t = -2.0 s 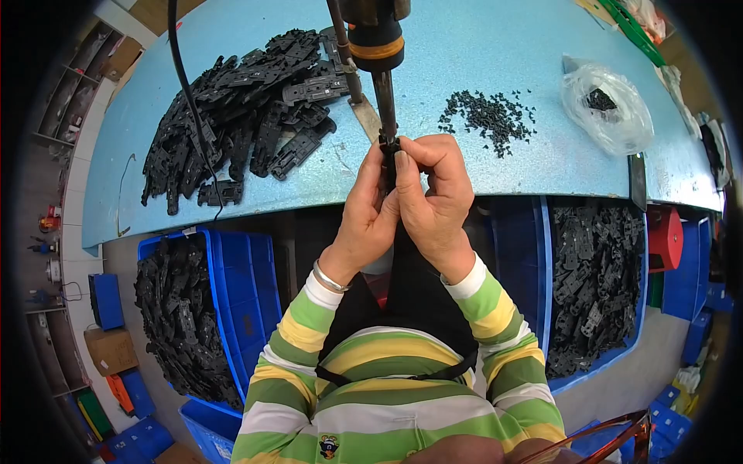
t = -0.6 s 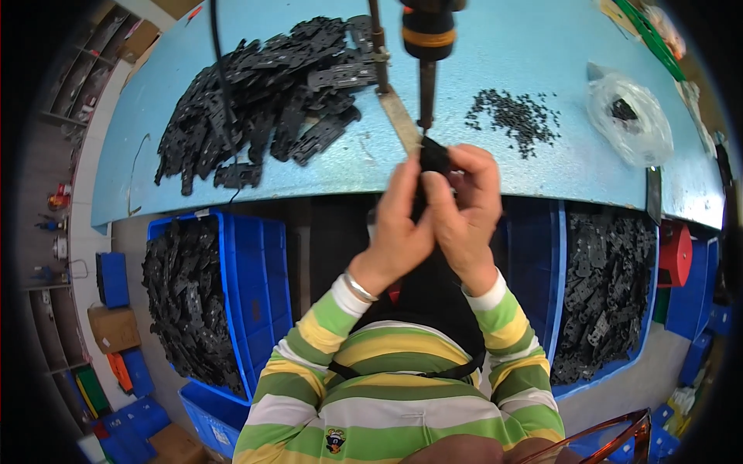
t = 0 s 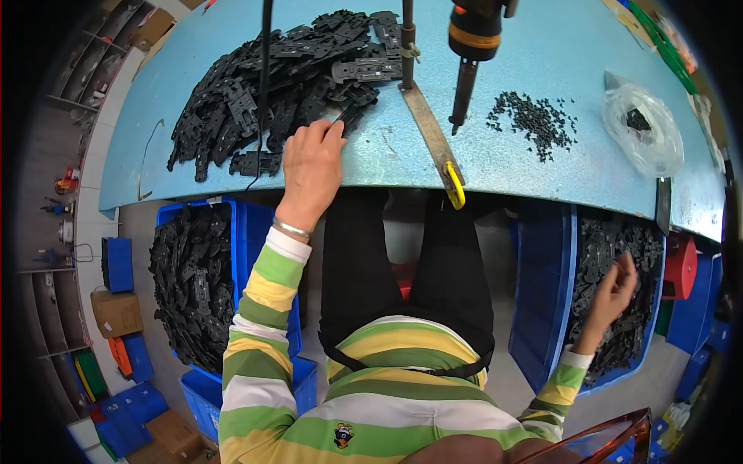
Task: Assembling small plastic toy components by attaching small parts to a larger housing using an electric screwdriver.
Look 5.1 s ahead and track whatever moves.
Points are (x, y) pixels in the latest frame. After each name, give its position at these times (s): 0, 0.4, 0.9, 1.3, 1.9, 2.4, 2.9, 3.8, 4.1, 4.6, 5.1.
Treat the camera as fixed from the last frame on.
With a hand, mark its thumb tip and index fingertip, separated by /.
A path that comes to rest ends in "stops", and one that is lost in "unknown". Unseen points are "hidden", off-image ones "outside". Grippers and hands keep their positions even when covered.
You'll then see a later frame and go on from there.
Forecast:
black plastic toy housing: (342, 122) (430, 198) (427, 215) (426, 232) (430, 241) (457, 220) (453, 219) (467, 233) (466, 240) (474, 241) (476, 230)
tiny black plastic part: hidden hidden hidden (549, 153) (551, 161) (520, 187) (479, 221) (477, 229) (476, 223) (481, 226) hidden
left hand: (341, 143)/(339, 126) (394, 206)/(404, 201) (398, 204)/(416, 185) (424, 222)/(434, 227) (436, 239)/(445, 242) (478, 232)/(482, 229) (476, 226)/(477, 228) (472, 245)/(476, 232) (474, 253)/(474, 235) (470, 257)/(468, 224) (469, 254)/(462, 207)
right hand: (616, 266)/(628, 254) (485, 209)/(485, 186) (471, 225)/(462, 217) (559, 162)/(559, 158) (559, 164)/(560, 162) (511, 205)/(507, 209) (487, 221)/(481, 221) (479, 235)/(485, 234) (479, 229)/(485, 229) (479, 234)/(488, 238) (482, 232)/(486, 227)

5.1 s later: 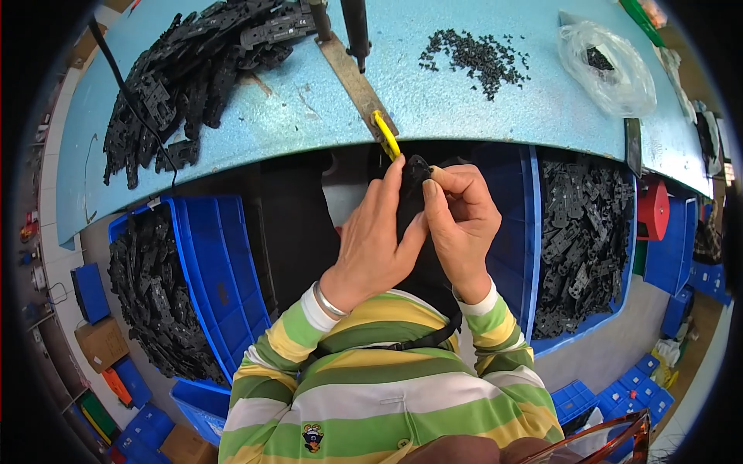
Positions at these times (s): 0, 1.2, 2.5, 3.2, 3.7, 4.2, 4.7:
black plastic toy housing: (413, 186) (370, 120) (360, 109) (362, 106) (361, 104) (362, 103) (478, 148)
left hand: (416, 212)/(399, 160) (389, 156)/(366, 93) (383, 129)/(357, 67) (384, 127)/(360, 67) (380, 128)/(358, 69) (382, 133)/(358, 71) (416, 184)/(410, 130)
right hand: (425, 187)/(429, 180) (380, 121)/(388, 104) (370, 98)/(377, 77) unknown

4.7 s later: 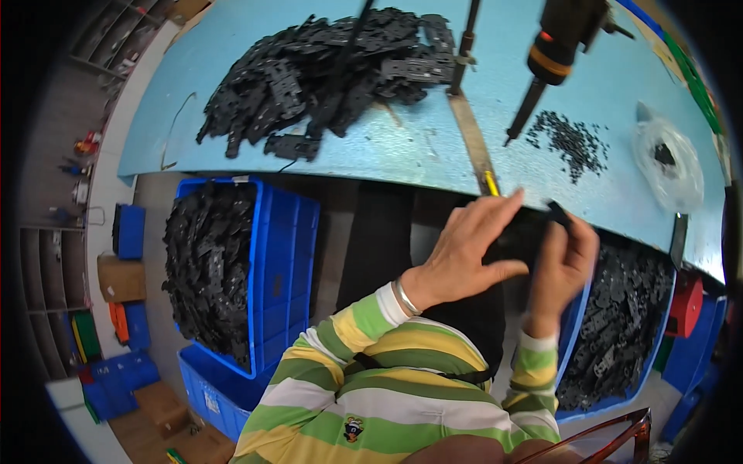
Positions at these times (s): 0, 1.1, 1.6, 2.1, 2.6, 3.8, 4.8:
black plastic toy housing: (291, 146) (354, 151) (440, 218) (422, 233) (424, 242) (460, 221) (477, 240)
tiny black plastic part: hidden hidden hidden hidden (558, 167) (489, 232) (488, 236)
left hand: (503, 240)/(512, 195) (332, 161)/(330, 149) (407, 207)/(422, 193) (421, 221)/(444, 211) (437, 234)/(444, 224) (486, 230)/(485, 234) (482, 248)/(482, 228)
right hand: (557, 228)/(569, 214) (569, 279)/(571, 265) (470, 251)/(475, 227) (470, 254)/(470, 245) (564, 172)/(567, 168) (494, 240)/(499, 237) (496, 244)/(499, 244)

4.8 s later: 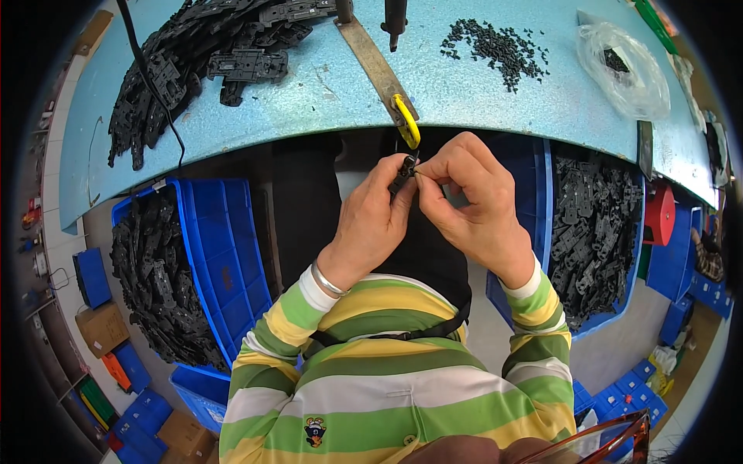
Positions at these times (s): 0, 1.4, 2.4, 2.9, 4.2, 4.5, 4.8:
black plastic toy housing: (403, 176) (411, 178) (394, 130) (388, 94) (382, 86) stops
left hand: (414, 185)/(408, 161) (411, 201)/(403, 147) (409, 166)/(388, 101) (412, 124)/(390, 57) (412, 107)/(391, 47) stops
right hand: (427, 176)/(430, 176) (429, 175)/(431, 167) (411, 129)/(414, 116) (402, 86)/(406, 71) (392, 73)/(403, 59) stops

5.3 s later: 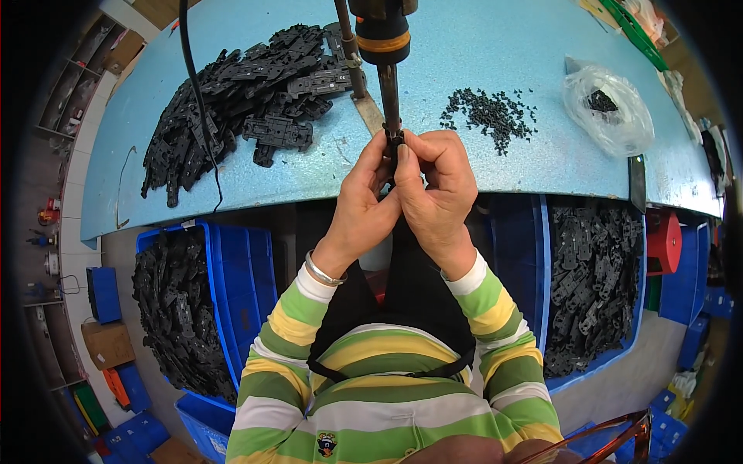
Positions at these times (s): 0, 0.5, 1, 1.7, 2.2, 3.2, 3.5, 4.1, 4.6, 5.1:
black plastic toy housing: (389, 160) (389, 160) (385, 169) (412, 219) hidden hidden hidden hidden hidden hidden
black plastic toy housing: (277, 132) (277, 132) (277, 132) (277, 132) (277, 132) (359, 243) (331, 246) (312, 261) (326, 261) (341, 264)
right hand: (398, 150)/(405, 141) (397, 152)/(403, 143) (398, 164)/(401, 157) (425, 222)/(420, 217) (622, 258)/(629, 249) (380, 264)/(375, 249) (355, 263)/(355, 264) (344, 274)/(341, 267) (357, 271)/(353, 261) (365, 262)/(359, 250)

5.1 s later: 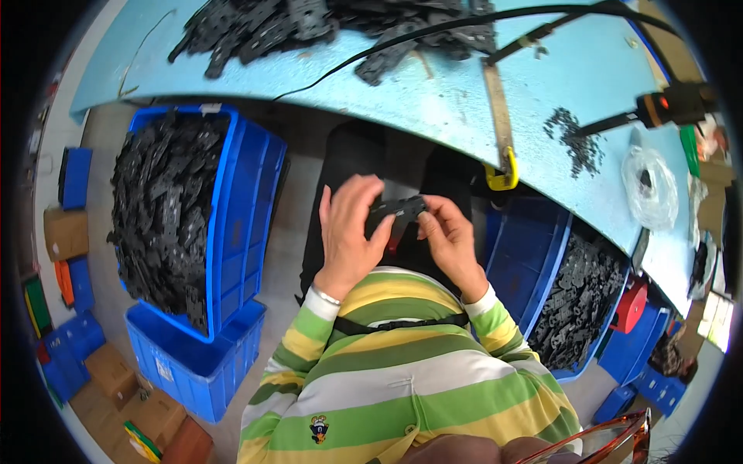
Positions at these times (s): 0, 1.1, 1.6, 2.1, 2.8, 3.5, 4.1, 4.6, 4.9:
black plastic toy housing: (396, 210) (442, 232) (443, 234) (462, 231) (468, 247) (471, 226) (470, 230) (476, 231) (478, 226)
tiny black plastic part: hidden (571, 171) (564, 169) hidden hidden (487, 229) (479, 229) hidden hidden
left hand: (376, 208)/(371, 187) (452, 234)/(446, 226) (451, 237)/(447, 226) (472, 236)/(474, 224) (469, 243)/(474, 236) (476, 232)/(477, 225) (466, 238)/(472, 222) (451, 242)/(465, 216) (457, 239)/(470, 204)
right hand: (418, 216)/(414, 202) (571, 177)/(572, 174) (567, 175)/(570, 174) (485, 223)/(484, 223) (472, 238)/(468, 240) (491, 230)/(493, 233) (480, 236)/(488, 239) (475, 237)/(479, 242) (476, 236)/(483, 233)

